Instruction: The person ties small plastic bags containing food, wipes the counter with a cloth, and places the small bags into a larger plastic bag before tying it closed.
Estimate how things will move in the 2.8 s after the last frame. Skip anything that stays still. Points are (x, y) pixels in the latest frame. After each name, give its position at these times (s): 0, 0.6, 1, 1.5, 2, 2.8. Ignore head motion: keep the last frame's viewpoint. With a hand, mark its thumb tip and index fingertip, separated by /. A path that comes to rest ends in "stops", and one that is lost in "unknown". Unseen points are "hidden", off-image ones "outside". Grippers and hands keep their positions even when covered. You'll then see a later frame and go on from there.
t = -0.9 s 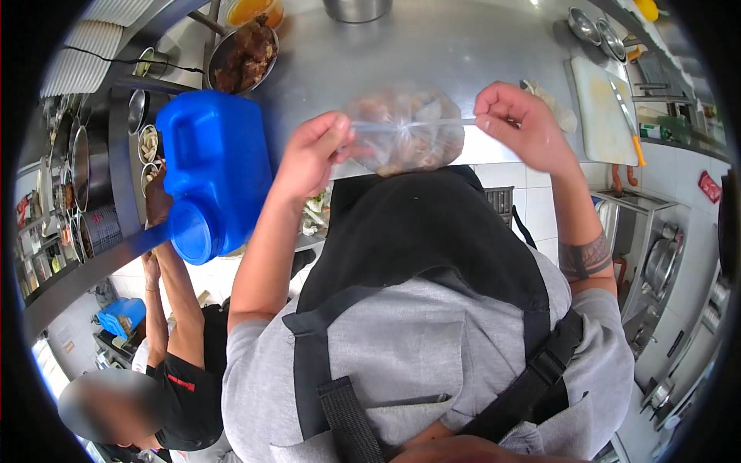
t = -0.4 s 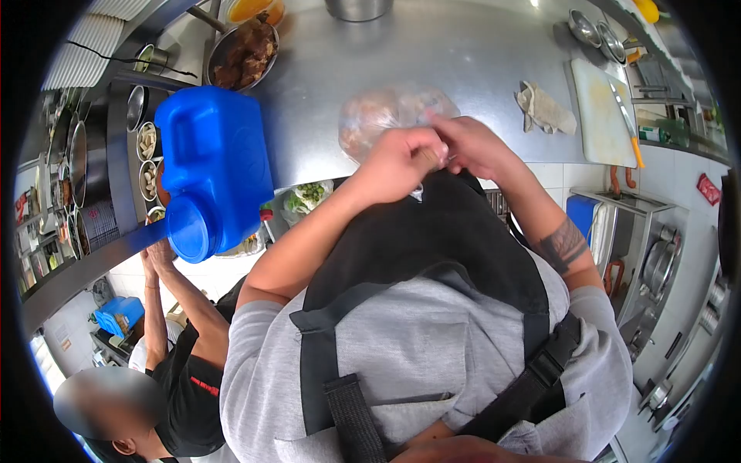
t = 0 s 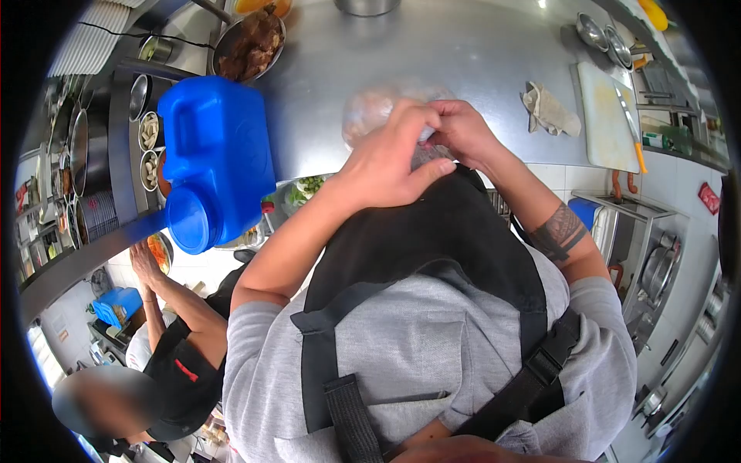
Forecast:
clear plastic bag of meat: (397, 122) (408, 127) (404, 127) (403, 128) (399, 125) (422, 134)
left hand: (444, 157)/(436, 119) (412, 122)/(411, 113) (408, 126)/(409, 118) (402, 125)/(403, 118) (401, 126)/(398, 123) (368, 173)/(361, 176)
right hand: (423, 124)/(410, 125) (421, 117)/(416, 119) (419, 115)/(419, 111) (415, 126)/(410, 117) (416, 117)/(417, 115) (422, 166)/(422, 155)

